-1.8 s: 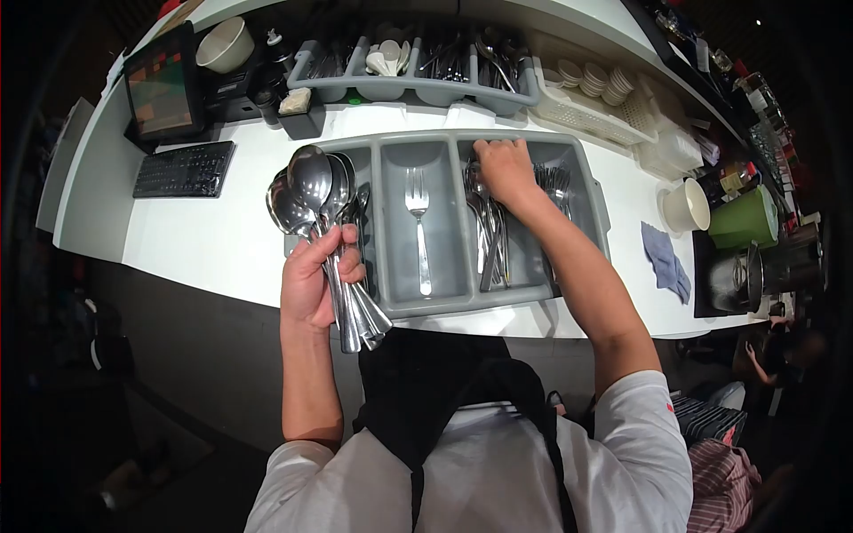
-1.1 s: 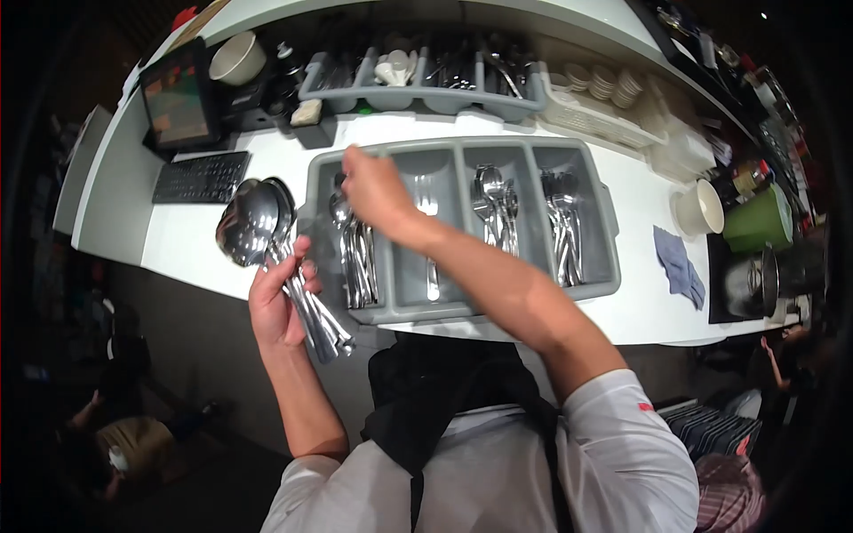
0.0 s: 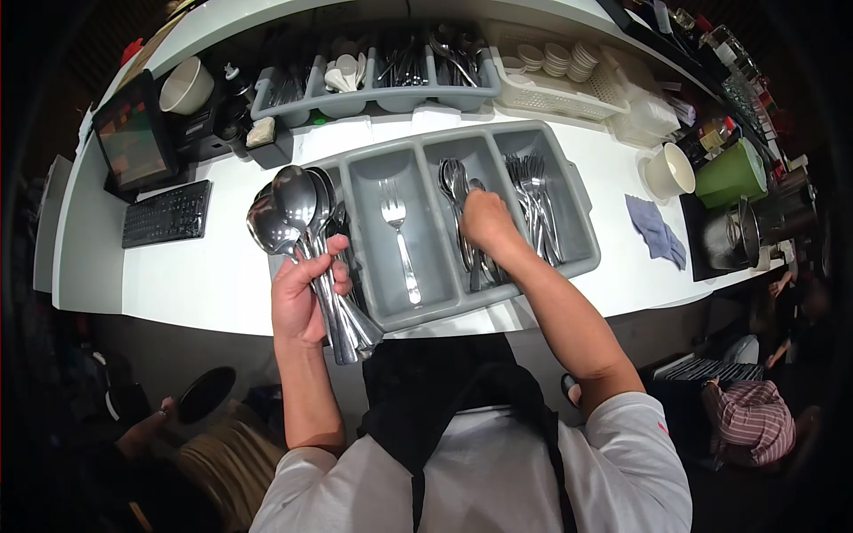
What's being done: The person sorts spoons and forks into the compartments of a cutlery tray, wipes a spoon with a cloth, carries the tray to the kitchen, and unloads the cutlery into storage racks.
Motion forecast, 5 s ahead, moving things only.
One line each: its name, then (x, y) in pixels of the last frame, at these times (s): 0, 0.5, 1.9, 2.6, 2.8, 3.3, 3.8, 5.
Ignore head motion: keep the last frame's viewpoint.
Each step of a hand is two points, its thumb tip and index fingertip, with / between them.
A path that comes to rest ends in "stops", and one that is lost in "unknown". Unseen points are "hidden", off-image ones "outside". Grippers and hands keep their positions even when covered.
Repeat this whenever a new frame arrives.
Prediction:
bunch of large serving spoons: (316, 259) (305, 264) (322, 274) (337, 270) (335, 270) (306, 282) (233, 309) (273, 277)
bunch of steel forks: (482, 237) (479, 213) (534, 207) stops
bunch of small steel spoons: (461, 220) (461, 220) (461, 219) (465, 217) (465, 217) (466, 221) (424, 116) (329, 260)
small bunch of steel forks: hidden hidden hidden hidden hidden hidden (435, 243) (461, 214)
left hand: (319, 258)/(323, 229) (308, 263)/(314, 236) (330, 271)/(345, 252) (343, 266)/(356, 248) (343, 270)/(359, 252) (311, 281)/(317, 248) (231, 303)/(231, 274) (274, 275)/(279, 247)
right hand: (472, 219)/(476, 208) (473, 208)/(476, 204) (454, 171)/(449, 162) (445, 196)/(451, 164) (444, 193)/(457, 162) (451, 189)/(454, 170) (420, 35)/(432, 19) (468, 215)/(470, 213)

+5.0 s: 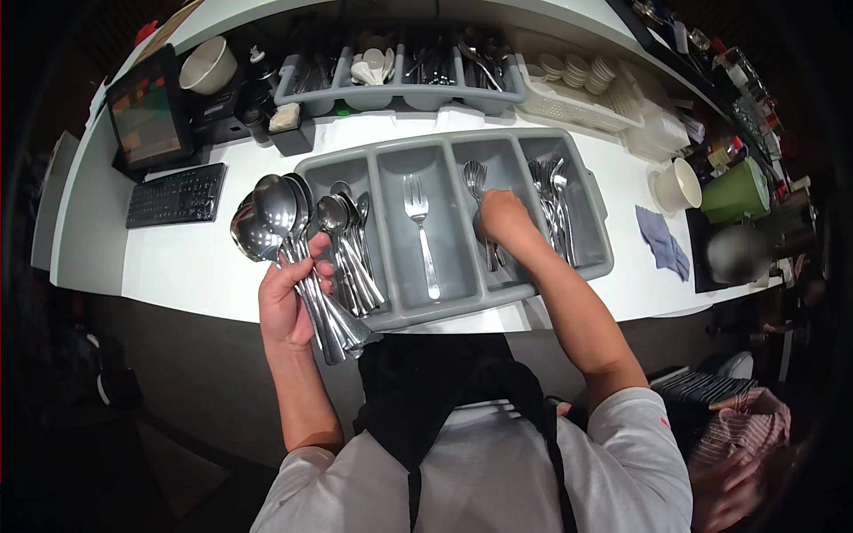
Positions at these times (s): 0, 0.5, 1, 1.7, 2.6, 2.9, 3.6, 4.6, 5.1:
bunch of large serving spoons: (300, 263) (311, 261) (330, 249) (491, 237) (234, 274) (265, 252) (502, 229) (492, 218) (492, 225)
small bunch of steel forks: (484, 213) (513, 210) (569, 206) (559, 214) stops
single steel spoon: hidden (485, 214) (485, 214) hidden (391, 210) (339, 241) hidden hidden hidden
left hand: (301, 260)/(308, 233) (314, 258)/(320, 229) (336, 247)/(346, 222) (524, 222)/(527, 219) (233, 262)/(231, 244) (263, 240)/(267, 222) (525, 216)/(523, 209) (519, 221)/(473, 212) (299, 219)/(264, 206)
right hand: (490, 215)/(492, 213) (512, 201)/(522, 199) (567, 206)/(571, 208) (604, 205)/(605, 202) (405, 227)/(404, 224) (343, 265)/(342, 250) (632, 216)/(630, 205) (625, 202)/(616, 201) (604, 205)/(617, 195)

